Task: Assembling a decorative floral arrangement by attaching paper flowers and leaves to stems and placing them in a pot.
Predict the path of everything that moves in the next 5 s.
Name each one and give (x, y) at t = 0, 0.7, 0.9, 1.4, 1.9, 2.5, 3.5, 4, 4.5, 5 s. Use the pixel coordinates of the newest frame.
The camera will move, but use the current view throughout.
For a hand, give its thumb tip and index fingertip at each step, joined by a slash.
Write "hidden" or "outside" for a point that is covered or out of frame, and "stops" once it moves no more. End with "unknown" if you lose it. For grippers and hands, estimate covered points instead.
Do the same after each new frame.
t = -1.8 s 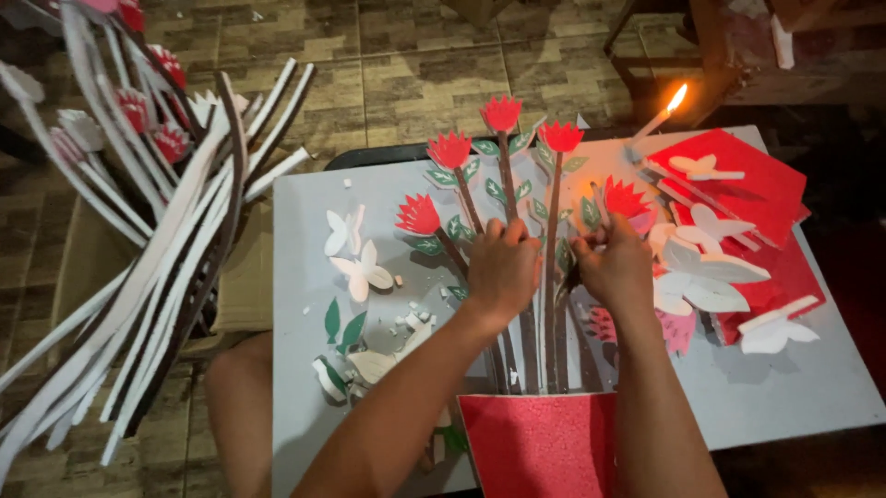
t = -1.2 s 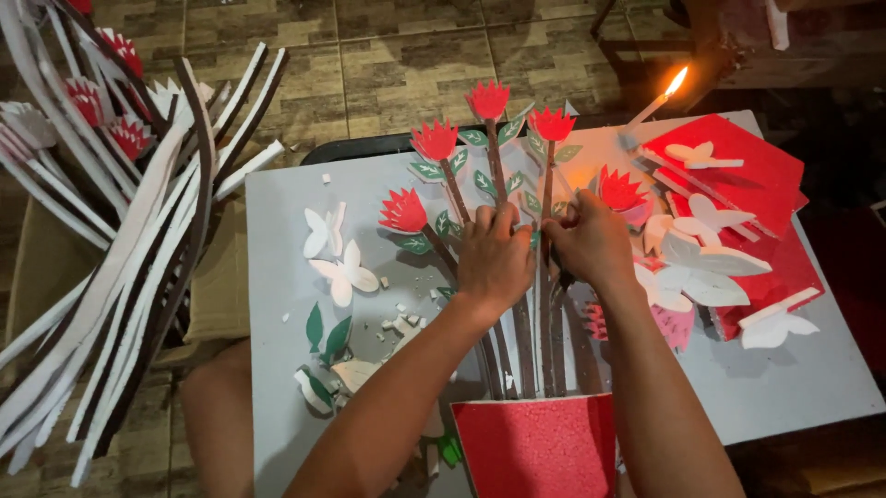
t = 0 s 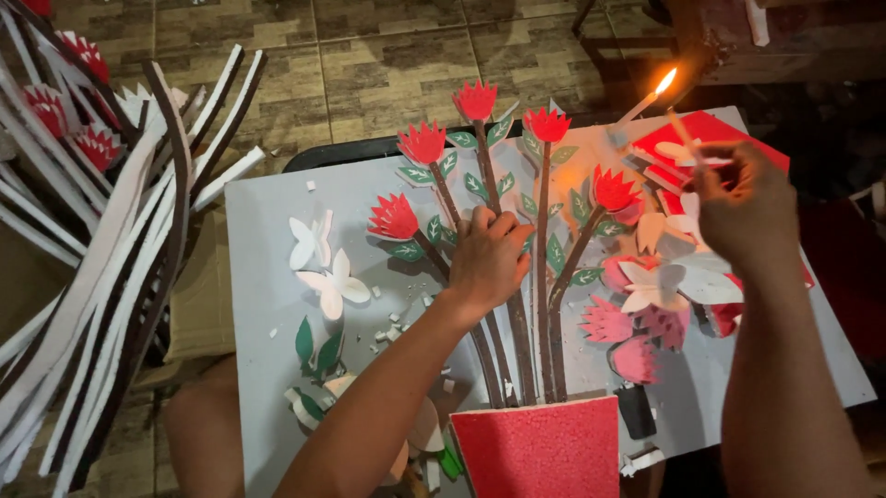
translucent glue stick: (685, 137) (687, 100) (695, 102) (692, 109) (692, 112) (694, 118) (563, 259) (550, 251) (551, 246) (554, 244)
right hand: (706, 174)/(701, 156) (709, 118)/(707, 114) (707, 126)/(709, 112) (700, 130)/(702, 117) (700, 126)/(704, 116) (696, 141)/(703, 120) (564, 280)/(563, 253) (554, 273)/(556, 255) (559, 273)/(554, 251) (567, 259)/(555, 253)

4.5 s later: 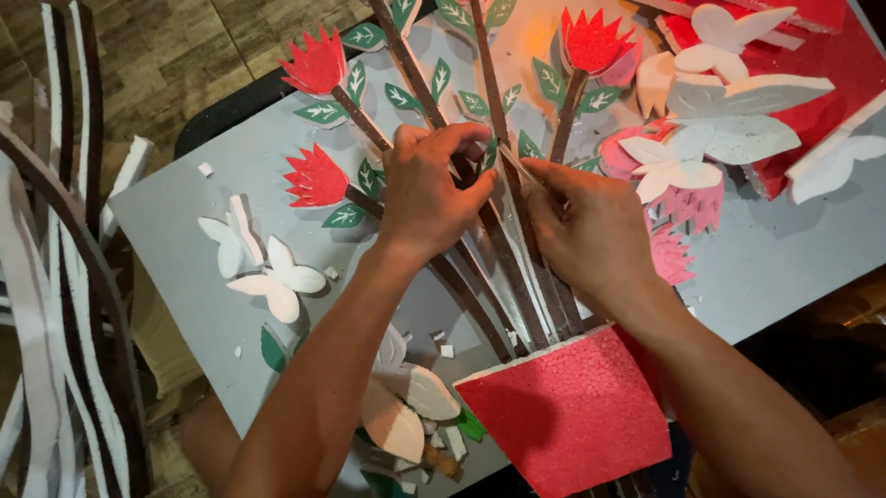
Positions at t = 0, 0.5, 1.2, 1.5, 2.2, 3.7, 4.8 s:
translucent glue stick: (516, 163) (517, 160) (521, 151) (519, 162) (531, 173) (507, 110) (510, 107)
right hand: (534, 195)/(523, 167) (538, 176)/(523, 171) (543, 167)/(517, 184) (541, 175)/(517, 191) (555, 179)/(532, 203) (487, 179)/(526, 142) (501, 178)/(528, 141)

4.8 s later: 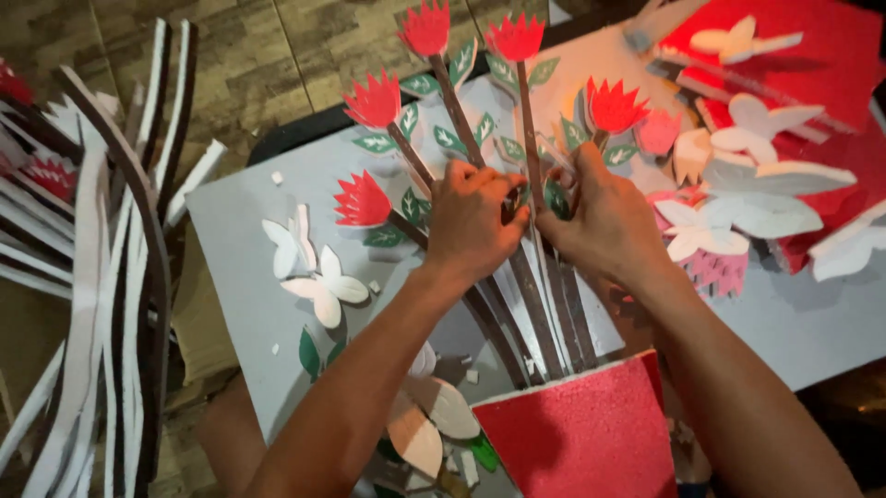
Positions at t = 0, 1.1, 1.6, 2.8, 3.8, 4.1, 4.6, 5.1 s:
translucent glue stick: (556, 155) (558, 161) (558, 164) (558, 168) (630, 197) (631, 230) stops
small green leaf with white veins: (521, 198) (524, 207) (526, 208) (526, 210) (542, 208) (536, 204) (533, 209) (540, 211)
left hand: (527, 211)/(520, 183) (525, 219)/(518, 200) (528, 215)/(517, 207) (529, 219)/(520, 213) (531, 218)/(529, 203) (532, 216)/(530, 200) (535, 224)/(530, 204) (541, 228)/(538, 201)
right hand: (540, 217)/(569, 187) (555, 234)/(571, 199) (558, 225)/(575, 200) (557, 229)/(569, 204) (604, 244)/(617, 217) (591, 268)/(609, 250) (559, 221)/(575, 197) (563, 223)/(577, 196)

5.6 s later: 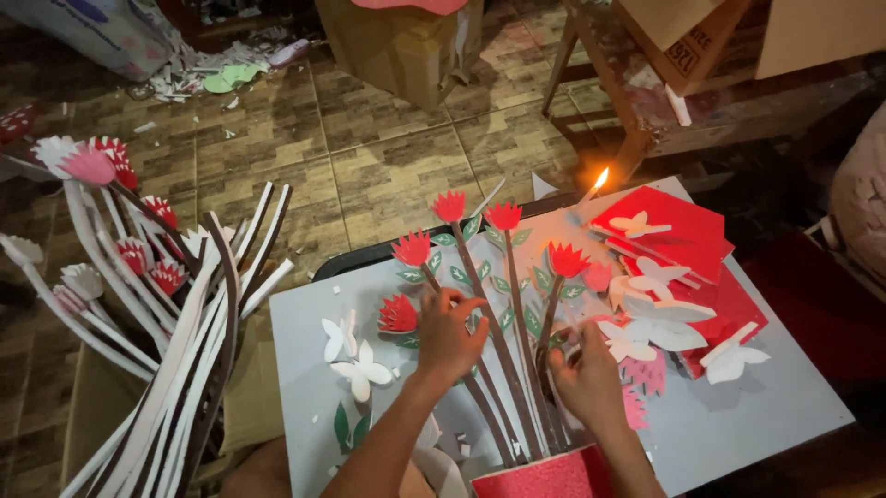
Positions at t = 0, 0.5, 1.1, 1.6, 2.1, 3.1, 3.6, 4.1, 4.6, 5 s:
translucent glue stick: (574, 336) (575, 359) (562, 364) (560, 368) (566, 367) (565, 356) stops
left hand: (484, 320)/(484, 305) (441, 329)/(434, 357) (444, 402)/(446, 387) (485, 397)/(477, 400) (400, 317)/(397, 307) (504, 359)/(494, 367) (514, 374)/(506, 365) (521, 355)/(504, 345) (521, 338)/(520, 337) (521, 338)/(511, 336)
right hand: (555, 355)/(570, 343) (549, 383)/(568, 381) (531, 386)/(559, 380) (539, 384)/(558, 381) (545, 385)/(560, 381) (540, 372)/(562, 370) (538, 368)/(560, 368) (533, 368)/(557, 368) (543, 370)/(558, 364) (544, 375)/(557, 364)

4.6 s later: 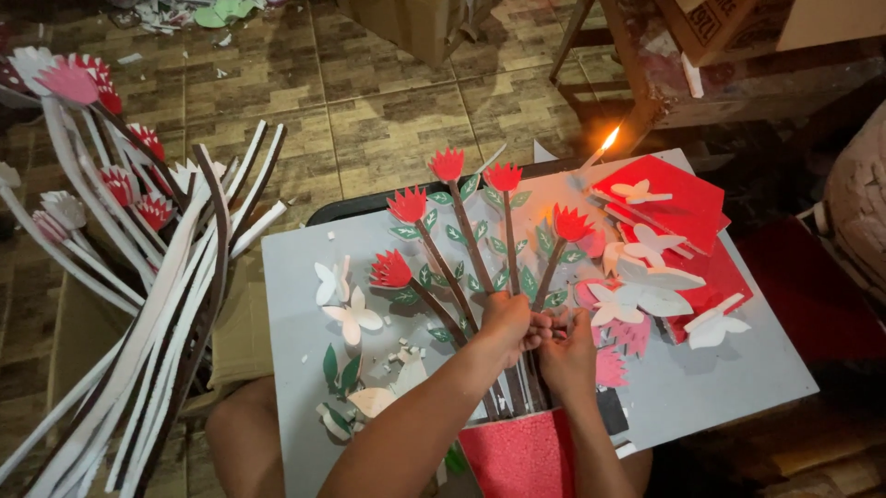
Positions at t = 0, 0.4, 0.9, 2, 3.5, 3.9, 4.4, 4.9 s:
translucent glue stick: (568, 317) (569, 317) (564, 322) (638, 182) (637, 152) (637, 152) (568, 248) hidden
left hand: (520, 299)/(518, 299) (520, 300)/(510, 298) (523, 323)/(521, 312) (537, 335)/(522, 308) (549, 337)/(530, 310) (545, 336)/(529, 307) stops
right hand: (539, 330)/(555, 325) (540, 334)/(554, 325) (533, 326)/(550, 329) (651, 199)/(653, 201) (651, 172)/(654, 156) (653, 176)/(653, 154) (588, 252)/(575, 243) (536, 278)/(537, 265)

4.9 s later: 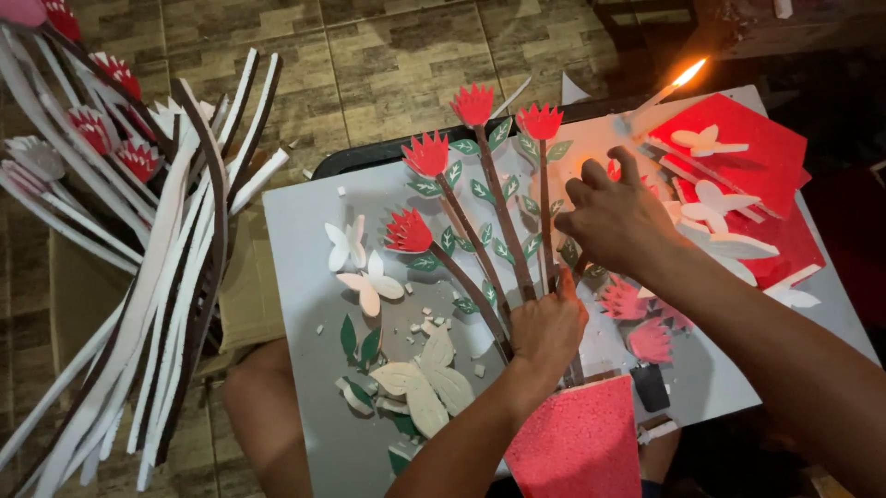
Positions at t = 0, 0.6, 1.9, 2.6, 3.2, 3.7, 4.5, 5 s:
translucent glue stick: hidden hidden hidden hidden hidden (617, 266) (598, 236) (599, 236)
left hand: (572, 305)/(559, 269) (571, 309)/(559, 270) (574, 307)/(560, 273) (574, 311)/(559, 273) (573, 306)/(559, 273) (550, 283)/(535, 266) stops
right hand: (575, 241)/(577, 226) (573, 246)/(561, 228) (573, 238)/(568, 225) (578, 257)/(565, 227) (598, 214)/(601, 198) (590, 281)/(615, 284) (568, 263)/(594, 264) (566, 264)/(594, 266)

